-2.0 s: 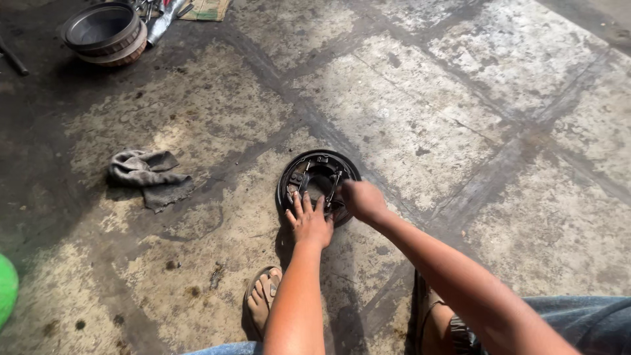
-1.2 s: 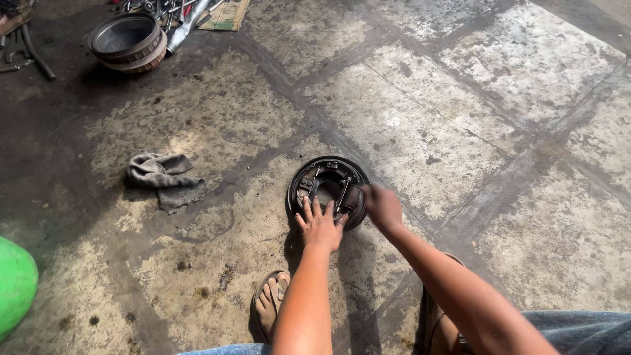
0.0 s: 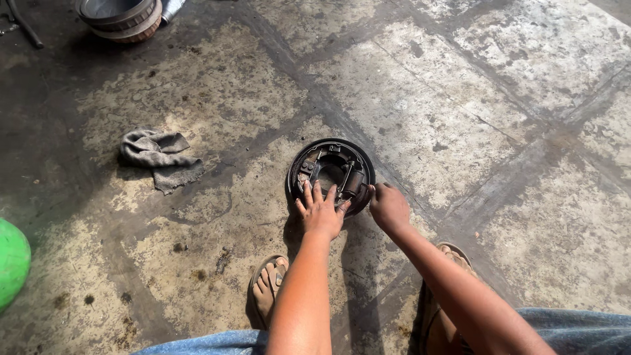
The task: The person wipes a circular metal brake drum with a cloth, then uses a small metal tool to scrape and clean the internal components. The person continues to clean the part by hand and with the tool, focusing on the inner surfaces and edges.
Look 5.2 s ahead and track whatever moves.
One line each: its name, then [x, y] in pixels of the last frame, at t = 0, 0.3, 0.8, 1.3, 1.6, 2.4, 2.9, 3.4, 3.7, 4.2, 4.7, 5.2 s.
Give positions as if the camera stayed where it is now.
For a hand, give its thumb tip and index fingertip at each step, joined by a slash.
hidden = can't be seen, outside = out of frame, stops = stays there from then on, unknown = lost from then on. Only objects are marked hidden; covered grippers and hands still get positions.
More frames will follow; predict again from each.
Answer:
small silvery scraping tool: [371, 187] [367, 191] [363, 183] [364, 191] [364, 187] [366, 191] [359, 189] [361, 184] [359, 186] [363, 182] [363, 182] [365, 169]
right hand: [370, 187]/[376, 194] [367, 190]/[369, 191] [363, 185]/[365, 186] [363, 191]/[365, 189] [362, 187]/[366, 186] [364, 191]/[368, 191] [360, 188]/[362, 188] [361, 182]/[363, 184] [360, 184]/[363, 187] [359, 180]/[364, 180] [360, 178]/[365, 176] [362, 168]/[368, 169]

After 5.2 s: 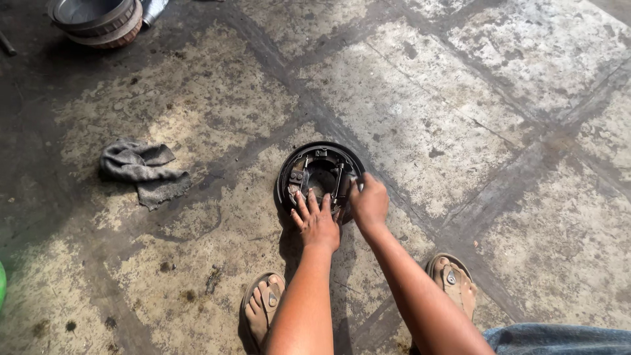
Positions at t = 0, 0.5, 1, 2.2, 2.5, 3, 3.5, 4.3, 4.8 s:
small silvery scraping tool: [357, 183] [356, 193] [351, 196] [350, 188] [352, 191] [355, 196] [355, 193] [349, 192] [350, 190]
right hand: [353, 183]/[360, 183] [352, 189]/[359, 190] [350, 190]/[355, 191] [346, 190]/[352, 188] [352, 181]/[358, 182] [350, 195]/[354, 196] [350, 192]/[355, 190] [347, 189]/[350, 187] [346, 187]/[352, 187]

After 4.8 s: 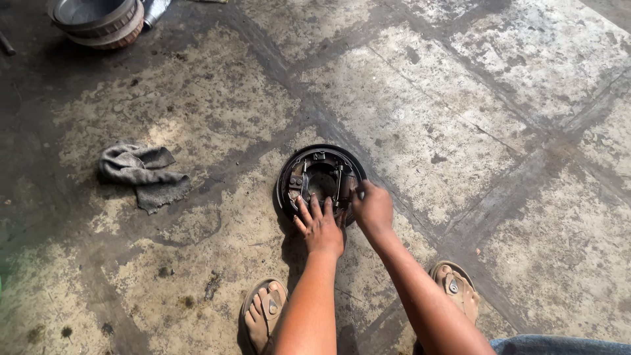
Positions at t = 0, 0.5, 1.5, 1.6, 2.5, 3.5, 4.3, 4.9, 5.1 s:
round black drum brake assembly: [321, 187] [321, 182] [319, 182] [319, 183] [320, 199] [323, 210] [325, 211] [319, 202] [317, 200]
left hand: [336, 222]/[326, 198] [338, 215]/[326, 194] [340, 211]/[325, 194] [340, 210]/[325, 194] [339, 222]/[334, 207] [361, 225]/[340, 213] [367, 212]/[340, 204] [332, 221]/[328, 208] [342, 226]/[325, 209]

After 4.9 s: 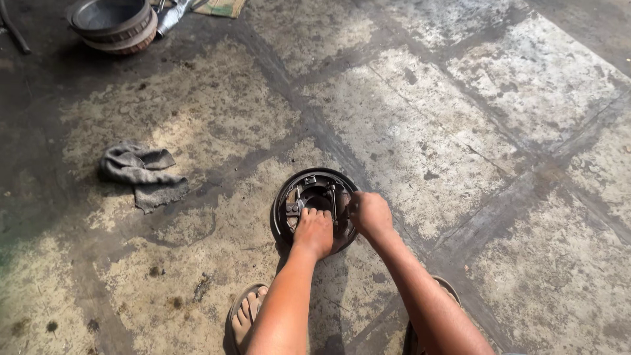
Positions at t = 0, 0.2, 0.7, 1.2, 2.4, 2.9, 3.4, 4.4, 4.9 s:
left hand: [329, 230]/[325, 218] [339, 235]/[323, 219] [343, 234]/[322, 216] [331, 231]/[326, 217] [351, 237]/[329, 219] [350, 236]/[329, 220] [350, 234]/[328, 215] [334, 232]/[328, 217] [342, 243]/[327, 224]
right hand: [353, 207]/[353, 203] [355, 206]/[352, 200] [351, 206]/[350, 202] [353, 210]/[352, 207] [349, 206]/[354, 209] [349, 202]/[353, 205] [351, 196]/[356, 199] [339, 216]/[347, 211] [345, 200]/[351, 199]

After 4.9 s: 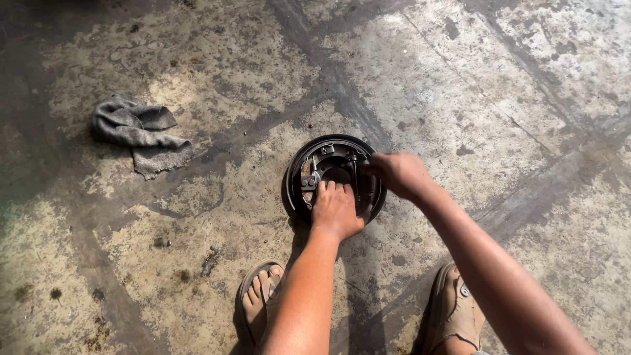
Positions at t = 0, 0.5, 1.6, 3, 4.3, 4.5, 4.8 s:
right hand: [364, 170]/[371, 170] [359, 179]/[364, 178] [374, 155]/[375, 159] [366, 189]/[377, 191] [368, 180]/[379, 197] [366, 181]/[383, 193] [367, 177]/[384, 187]

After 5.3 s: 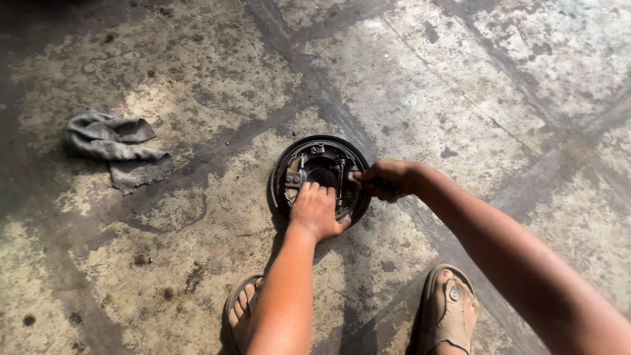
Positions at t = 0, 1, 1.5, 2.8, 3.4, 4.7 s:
small silvery scraping tool: [353, 177] [356, 189] [355, 181] [357, 180] [359, 186] [365, 194]
left hand: [350, 220]/[326, 194] [351, 218]/[326, 195] [351, 220]/[325, 197] [351, 215]/[324, 198] [351, 214]/[328, 194] [350, 212]/[332, 182]
right hand: [356, 181]/[374, 190] [358, 183]/[372, 194] [356, 181]/[376, 194] [359, 179]/[373, 195] [359, 182]/[381, 196] [363, 196]/[372, 199]

